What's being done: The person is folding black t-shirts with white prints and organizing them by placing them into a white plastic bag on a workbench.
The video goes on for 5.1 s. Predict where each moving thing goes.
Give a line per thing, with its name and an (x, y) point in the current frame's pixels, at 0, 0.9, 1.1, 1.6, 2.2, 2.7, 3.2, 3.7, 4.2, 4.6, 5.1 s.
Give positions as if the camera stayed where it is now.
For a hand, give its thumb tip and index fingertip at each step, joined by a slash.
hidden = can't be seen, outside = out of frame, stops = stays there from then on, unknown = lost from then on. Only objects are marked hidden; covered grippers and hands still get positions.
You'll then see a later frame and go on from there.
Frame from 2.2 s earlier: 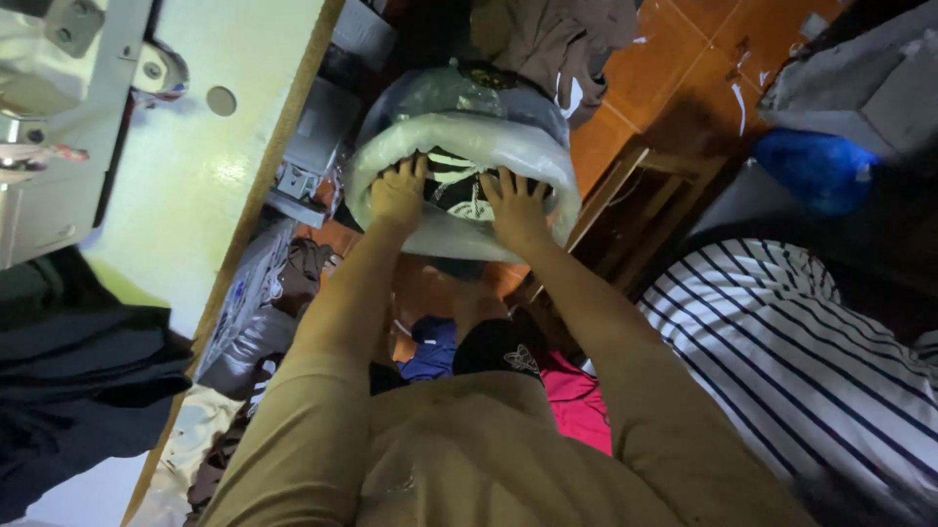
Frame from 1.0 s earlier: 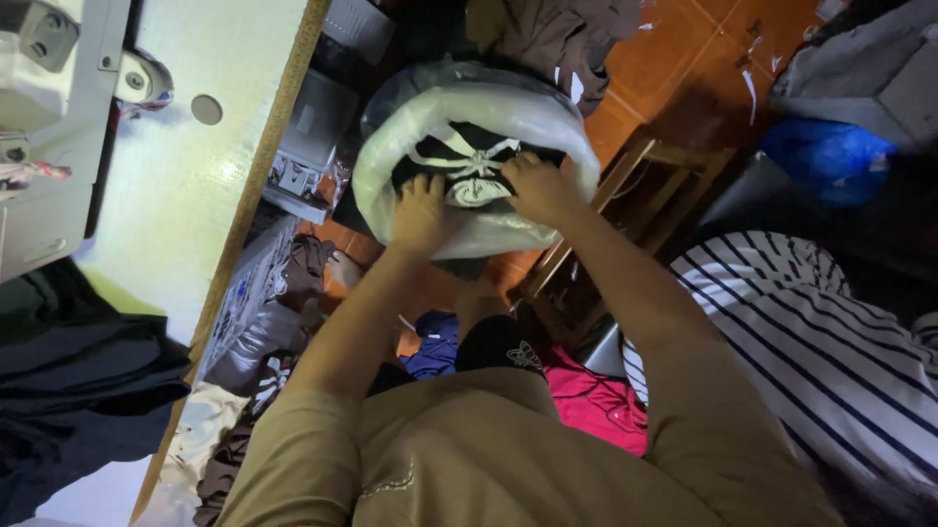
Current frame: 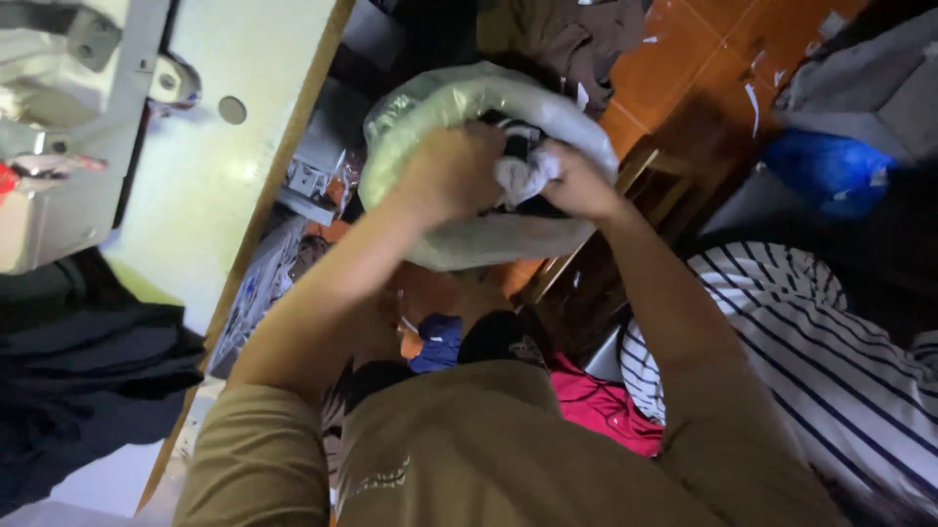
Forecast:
stack of black printed t-shirts: (516, 168) (442, 251) (244, 469) outside outside outside outside outside outside outside outside
left hand: (495, 172)/(486, 152) (256, 294)/(286, 277) outside outside outside outside outside outside outside outside outside
right hand: (534, 174)/(537, 147) (594, 231)/(574, 163) (472, 394)/(405, 352) outside outside outside outside outside outside outside outside

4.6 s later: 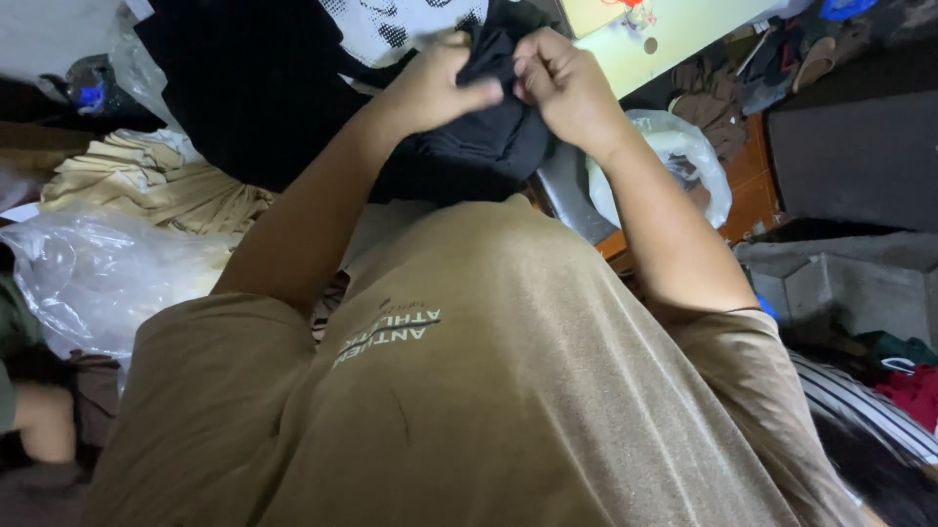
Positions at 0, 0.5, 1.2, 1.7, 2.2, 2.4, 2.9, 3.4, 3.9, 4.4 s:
left hand: (496, 87)/(495, 65) (495, 91)/(499, 67) (492, 76)/(488, 61) (477, 45)/(473, 42) (482, 52)/(482, 32) (499, 71)/(493, 56) (484, 59)/(486, 32) (482, 44)/(464, 16) (476, 48)/(474, 36) (474, 47)/(458, 17)
right hand: (525, 69)/(514, 70) (508, 101)/(497, 96) (525, 105)/(509, 106) (524, 137)/(507, 127) (534, 144)/(502, 111) (524, 117)/(520, 114) (513, 141)/(510, 141) (513, 145)/(487, 121) (518, 137)/(495, 127) (501, 110)/(498, 108)

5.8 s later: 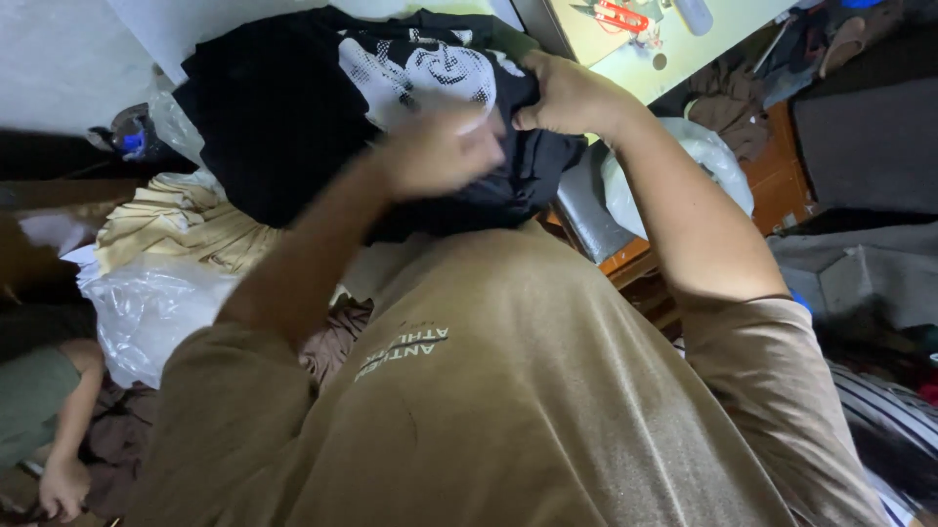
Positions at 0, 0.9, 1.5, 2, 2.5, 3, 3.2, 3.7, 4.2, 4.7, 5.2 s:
white translucent plastic bag: (689, 176) (689, 176) (689, 176) (689, 176) (689, 176) (685, 223) (676, 211) (683, 217) (735, 187) (667, 193) (706, 171)
stack of black printed t-shirts: (425, 124) (422, 141) (574, 169) (808, 299) (845, 173) (765, 167) (749, 166) (737, 161) (719, 158) (790, 142) (755, 132)
left hand: (489, 157)/(483, 119) (385, 143)/(410, 54) (349, 200)/(337, 176) (652, 258)/(648, 237) (708, 158)/(714, 151) (675, 195)/(676, 182) (740, 231)/(734, 199) (702, 198)/(694, 191) (685, 220)/(675, 219) (572, 171)/(572, 170) (678, 175)/(680, 157)
right hand: (517, 127)/(518, 78) (530, 186)/(518, 159) (611, 206)/(605, 139) (779, 337)/(786, 300) (778, 245)/(797, 227) (733, 232)/(731, 225) (755, 200)/(737, 202) (715, 210)/(729, 199) (717, 194)/(731, 186) (714, 193)/(725, 177) (675, 145)/(673, 149)

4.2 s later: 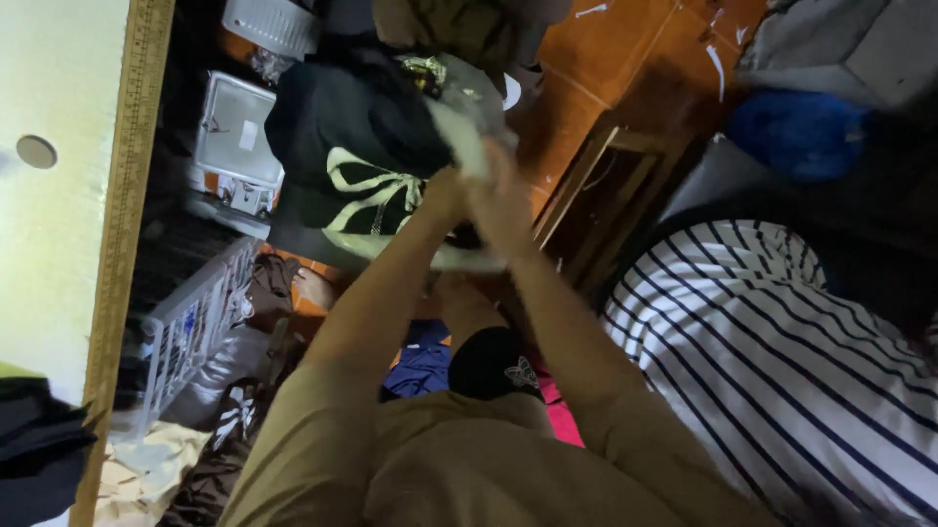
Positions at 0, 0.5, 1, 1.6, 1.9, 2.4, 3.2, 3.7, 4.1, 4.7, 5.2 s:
white translucent plastic bag: (462, 168) (446, 167) (399, 170) (420, 173) (429, 172) (396, 173) (380, 158) (367, 150) (364, 152) (354, 169) (354, 169)
stack of black printed t-shirts: (378, 158) (358, 170) (367, 145) (397, 159) (396, 162) (428, 166) (391, 166) (382, 163) (366, 155) (360, 173) (360, 173)
stack of black printed t-shirts: (38, 439) (38, 439) (38, 439) (38, 439) (38, 439) (38, 439) (38, 439) (38, 439) (38, 439) (38, 439) outside
left hand: (479, 203)/(468, 208) (286, 232)/(286, 228) (361, 204)/(347, 173) (331, 183)/(311, 165) (362, 218)/(332, 174) (358, 189)/(340, 169) (330, 147)/(312, 139) (314, 139)/(304, 125) (347, 193)/(345, 179) outside outside
right hand: (453, 184)/(477, 148) (420, 210)/(418, 176) (315, 167)/(342, 155) (379, 181)/(394, 165) (376, 187)/(392, 169) (366, 200)/(374, 189) (445, 183)/(446, 166) (441, 177)/(441, 159) (427, 201)/(432, 187) outside outside

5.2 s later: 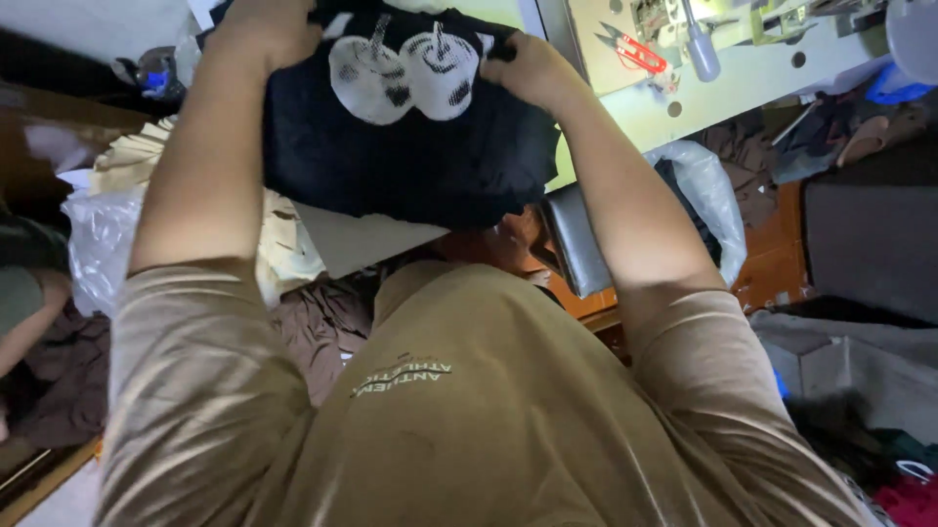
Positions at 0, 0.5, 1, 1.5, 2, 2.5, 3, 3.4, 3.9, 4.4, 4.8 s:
white translucent plastic bag: (696, 208) (696, 208) (696, 208) (696, 208) (696, 208) (696, 208) (720, 279) (764, 271) (801, 219) (648, 231) (709, 212)
stack of black printed t-shirts: (410, 124) (397, 145) (417, 170) (643, 277) (708, 205) (694, 204) (676, 206) (686, 205) (661, 190) (677, 205) (678, 205)
left hand: (317, 36)/(311, 13) (372, 95)/(396, 43) (348, 150)/(353, 121) (615, 240)/(625, 221) (680, 197)/(685, 190) (713, 248)/(731, 242) (718, 259)/(733, 245) (712, 256)/(724, 246) (713, 260)/(714, 252) (537, 193)/(540, 191) (642, 220)/(638, 211)
right hand: (481, 70)/(498, 53) (479, 159)/(456, 115) (521, 213)/(511, 179) (738, 322)/(744, 286) (724, 286)/(729, 278) (729, 286)/(733, 279) (738, 262)/(729, 257) (783, 255)/(754, 243) (738, 249)/(742, 244) (661, 225)/(658, 220) (687, 179)/(688, 183)

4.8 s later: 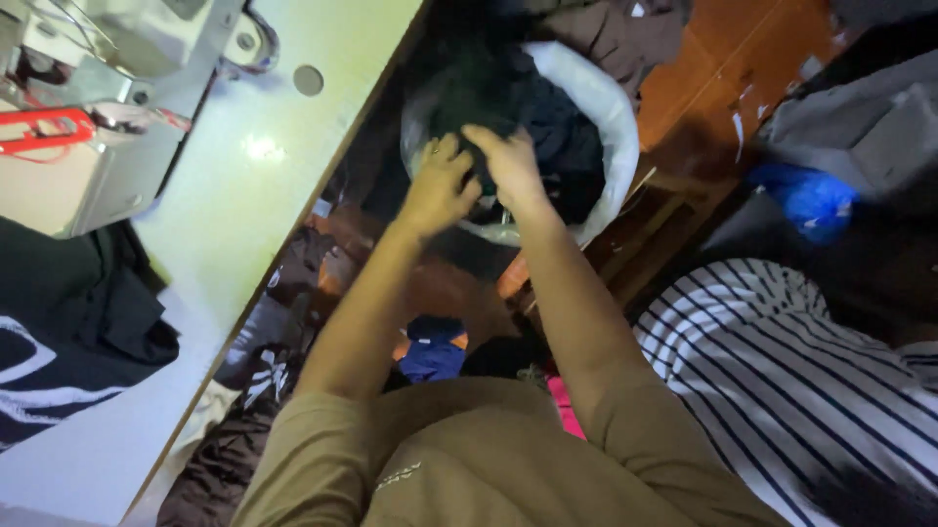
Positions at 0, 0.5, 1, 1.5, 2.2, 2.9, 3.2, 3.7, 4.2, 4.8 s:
white translucent plastic bag: (525, 143) (531, 140) (530, 124) (513, 135) (495, 125) (508, 140) (490, 170) stops
stack of black printed t-shirts: (506, 132) (523, 133) (533, 142) (514, 144) (468, 134) (519, 139) (499, 169) stops
stack of black printed t-shirts: (70, 329) (70, 329) (70, 329) (70, 329) (70, 329) (70, 329) (70, 329) outside (64, 418) (35, 330)
left hand: (474, 179)/(463, 168) (467, 115)/(449, 117) (494, 158)/(479, 128) (455, 113)/(457, 81) (588, 162)/(590, 137) (401, 272)/(397, 251) (25, 492)/outside outside outside outside
right hand: (453, 125)/(476, 114) (488, 143)/(520, 136) (510, 164)/(524, 158) (564, 171)/(584, 132) (589, 180)/(603, 152) (436, 155)/(429, 133) (207, 358)/(177, 344) (69, 377)/outside outside outside

